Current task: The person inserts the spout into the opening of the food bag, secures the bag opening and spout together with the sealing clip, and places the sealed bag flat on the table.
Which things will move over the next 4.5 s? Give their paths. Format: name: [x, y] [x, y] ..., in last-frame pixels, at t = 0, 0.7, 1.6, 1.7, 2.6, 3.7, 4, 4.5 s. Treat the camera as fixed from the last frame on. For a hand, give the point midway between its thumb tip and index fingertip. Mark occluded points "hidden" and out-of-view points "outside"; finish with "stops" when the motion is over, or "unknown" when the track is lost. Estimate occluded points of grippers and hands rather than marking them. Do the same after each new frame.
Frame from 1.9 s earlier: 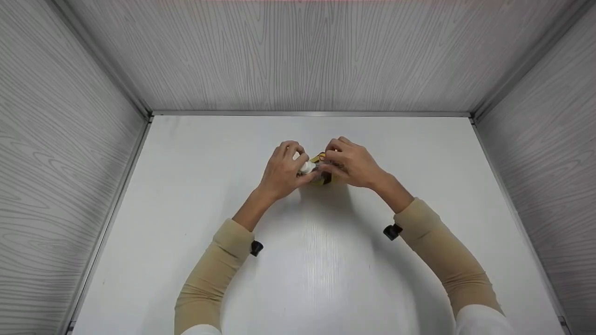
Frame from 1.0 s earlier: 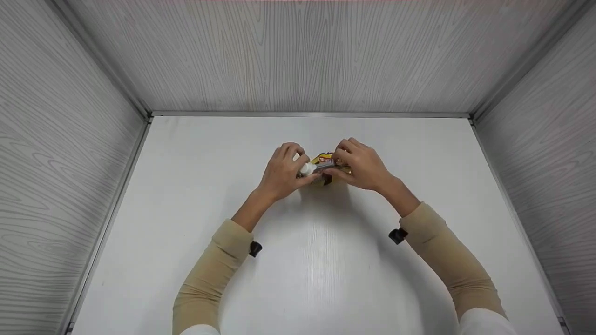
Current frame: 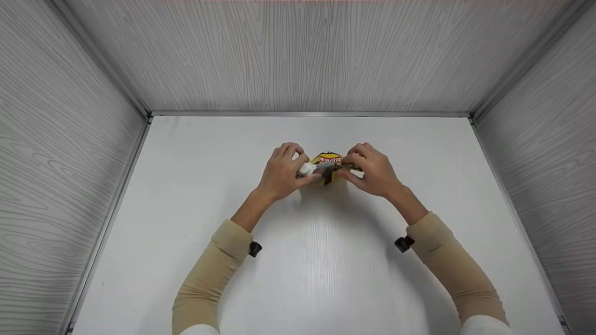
yellow and black chip bag: [328, 169] [329, 169] [329, 169] [330, 169] [329, 172] [329, 180] [327, 183] [328, 188]
left hand: [309, 165] [310, 166] [304, 168] [304, 168] [301, 168] [299, 173] stops
right hand: [337, 164] [346, 162] [355, 162] [356, 163] [357, 163] [357, 168] stops

